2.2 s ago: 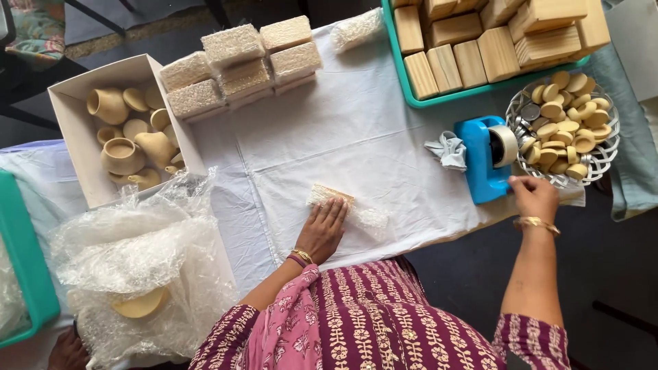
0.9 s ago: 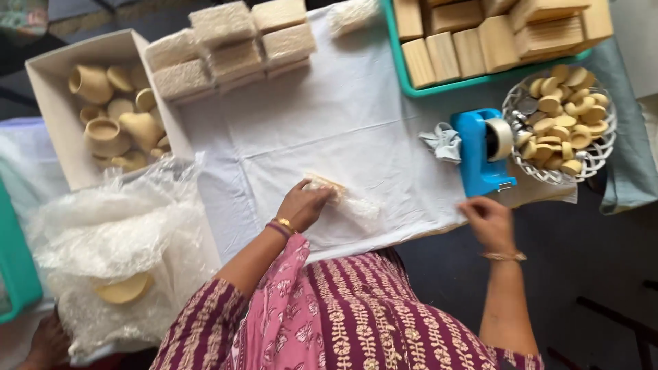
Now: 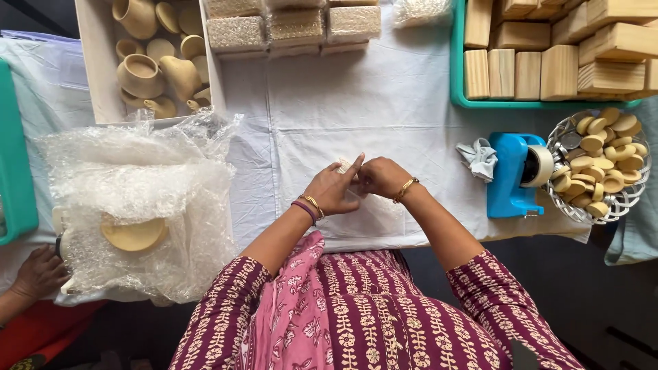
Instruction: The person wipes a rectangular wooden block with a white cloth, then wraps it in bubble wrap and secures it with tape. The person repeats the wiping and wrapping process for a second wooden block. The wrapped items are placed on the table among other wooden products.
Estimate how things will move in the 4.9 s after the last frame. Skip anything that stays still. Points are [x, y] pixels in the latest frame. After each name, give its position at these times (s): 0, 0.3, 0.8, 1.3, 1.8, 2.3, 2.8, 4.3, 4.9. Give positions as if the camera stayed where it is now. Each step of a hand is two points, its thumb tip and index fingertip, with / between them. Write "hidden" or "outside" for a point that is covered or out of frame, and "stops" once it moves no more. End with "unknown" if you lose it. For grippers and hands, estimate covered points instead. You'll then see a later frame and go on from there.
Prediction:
bubble-wrapped wooden block: [350, 174] [353, 175] [356, 178] [359, 184] [356, 191] [365, 178] [360, 177] [365, 161] [371, 165]
left hand: [355, 199]/[364, 152] [353, 186]/[368, 161] [355, 192]/[370, 164] [354, 200]/[362, 179] [353, 196]/[363, 177] [360, 146]/[353, 145] [367, 140]/[354, 133] [354, 122]/[350, 102] [372, 113]/[387, 92]
right hand: [361, 193]/[364, 185] [366, 191]/[367, 180] [370, 178]/[371, 175] [370, 205]/[383, 178] [374, 187]/[362, 169] [391, 159]/[391, 157] [373, 149]/[402, 133] [366, 128]/[380, 118] [364, 139]/[377, 104]

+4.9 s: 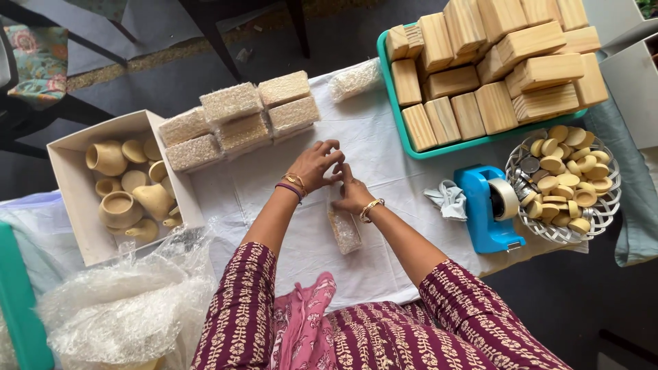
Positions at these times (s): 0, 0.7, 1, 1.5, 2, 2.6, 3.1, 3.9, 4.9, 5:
bubble-wrapped wooden block: [344, 227] [343, 223] [343, 225] [347, 221] [347, 212] [346, 221] [348, 220] [352, 230] [350, 222] [351, 220]
left hand: [333, 181]/[340, 162] [327, 176]/[332, 164] [330, 178]/[337, 174] [328, 185]/[330, 180] [351, 223]/[347, 219] [351, 249]/[350, 227] [351, 248]/[355, 236] [348, 237]/[359, 217] [354, 246]/[355, 224] [353, 245]/[357, 224]
right hand: [334, 203]/[338, 169] [331, 204]/[335, 170] [332, 204]/[333, 188] [345, 241]/[330, 202] [345, 221]/[347, 183] [364, 239]/[353, 194] [365, 236]/[350, 227] [399, 336]/[378, 322] [518, 227]/[521, 226] [530, 231]/[530, 230]

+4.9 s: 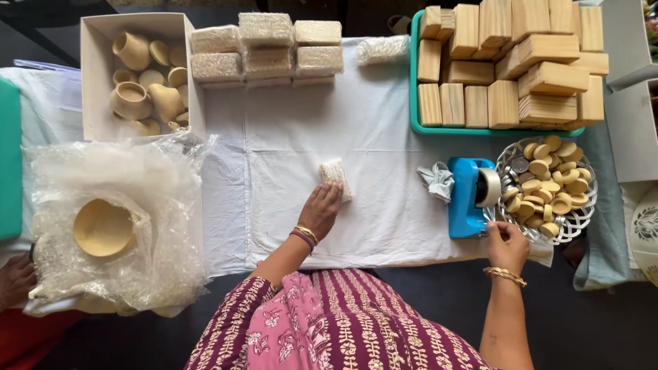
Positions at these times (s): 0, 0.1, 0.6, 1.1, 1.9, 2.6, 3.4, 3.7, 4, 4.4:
left hand: [333, 203]/[339, 183] [332, 203]/[341, 184] [336, 201]/[339, 182] [333, 200]/[339, 185] [331, 183]/[339, 182] [339, 191]/[338, 176] [343, 181]/[327, 175] [341, 182]/[313, 153] [329, 198]/[331, 168] [314, 212]/[317, 177]
right hand: [489, 223]/[491, 224] [498, 229]/[498, 229] [482, 246]/[482, 247] [479, 249]/[478, 253] [346, 201]/[348, 206] [342, 190]/[346, 195] [342, 205]/[358, 210] [344, 210]/[359, 207] [341, 205]/[346, 187] [357, 214]/[343, 197]

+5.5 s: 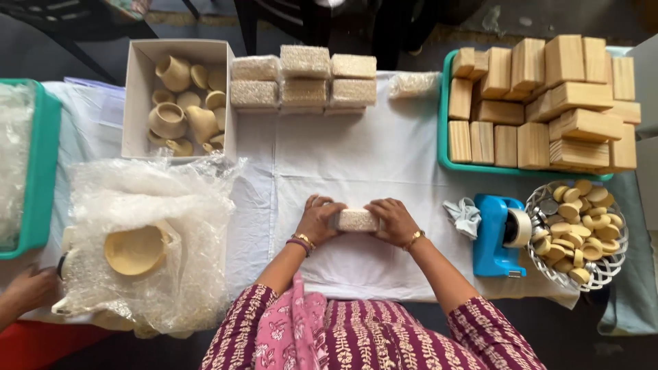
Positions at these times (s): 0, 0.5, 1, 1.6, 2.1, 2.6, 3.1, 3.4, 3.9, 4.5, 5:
bubble-wrapped wooden block: [357, 220] [357, 221] [338, 181] [252, 119] stops
bare rectangular wooden block: [482, 142] [482, 142] [482, 142] [482, 142] [482, 142] [482, 142] [482, 142] [482, 142] [483, 133] [441, 132] [373, 201]
small white wiping cloth: [463, 217] [463, 217] [463, 217] [463, 217] [463, 217] [463, 217] [463, 217] [463, 217] [463, 217] [463, 217] [468, 199]
left hand: [344, 233]/[346, 208] [342, 234]/[348, 207] [323, 217]/[301, 180] [319, 241]/[309, 204] [320, 242]/[309, 205] [347, 201]/[346, 170] [323, 292]/[319, 282] [335, 262]/[340, 252] [330, 260]/[333, 251] [329, 248]/[330, 239] [358, 224]/[360, 184]
right hand: [369, 232]/[364, 206] [371, 234]/[370, 207] [350, 199]/[356, 175] [269, 134]/[275, 115] [291, 169]/[295, 138] [369, 199]/[371, 176] [431, 197]/[437, 182] [463, 130]/[476, 114] [480, 152]/[485, 127] [443, 146]/[443, 146] [454, 206]/[456, 189]

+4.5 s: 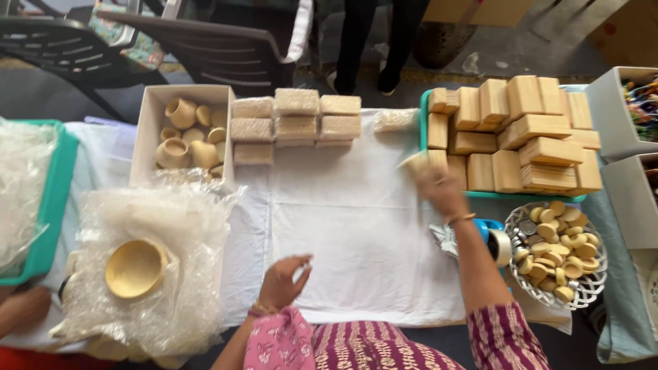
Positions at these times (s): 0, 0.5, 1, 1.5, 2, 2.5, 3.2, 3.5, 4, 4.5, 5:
bare rectangular wooden block: [418, 165] [357, 228] [355, 227] [355, 229] [352, 228] [350, 231] [353, 228] [361, 235] [358, 226] [351, 230] [358, 227]
small white wiping cloth: [444, 238] [449, 229] [378, 223] [340, 227] [347, 230] [364, 227] [360, 250] [387, 255] [347, 229] [370, 218] [344, 229]
left hand: [311, 271]/[313, 262] [342, 250]/[344, 211] [342, 239]/[339, 212] [339, 238]/[338, 218] [340, 239]/[336, 216] [340, 239]/[337, 216] [343, 238]/[338, 219] [353, 250]/[349, 231] [343, 241]/[341, 226] stops
right hand: [420, 178]/[421, 178] [434, 234]/[435, 218] [383, 232]/[380, 220] [344, 236]/[339, 227] [353, 240]/[346, 230] [361, 232]/[357, 224] [363, 261]/[359, 251] [389, 270]/[383, 252] [349, 245]/[344, 231] [367, 231]/[363, 218] [345, 241]/[339, 229]

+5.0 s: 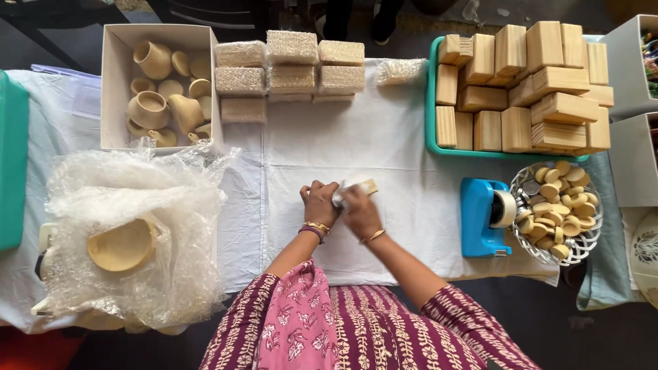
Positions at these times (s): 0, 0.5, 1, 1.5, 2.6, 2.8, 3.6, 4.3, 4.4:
bare rectangular wooden block: [359, 191] [358, 191] [366, 191] [362, 202] [335, 165] [348, 183] [342, 169] [345, 178] [354, 187]
small white wiping cloth: [343, 194] [345, 198] [382, 189] [367, 180] [363, 192] [365, 156] [364, 163] [370, 191] [375, 167]
left hand: [343, 203]/[340, 194] [342, 203]/[340, 192] [363, 201]/[358, 188] [369, 216]/[364, 197] [331, 167]/[336, 160] [344, 184]/[351, 177] [339, 173]/[339, 162] [344, 186]/[348, 174] [353, 191]/[361, 181]
right hand: [347, 207]/[340, 194] [350, 209]/[343, 195] [378, 181]/[380, 177] [362, 183]/[373, 172] [359, 197]/[358, 167] [364, 175]/[360, 148] [359, 177]/[358, 144] [366, 201]/[367, 166] [371, 179]/[370, 145]

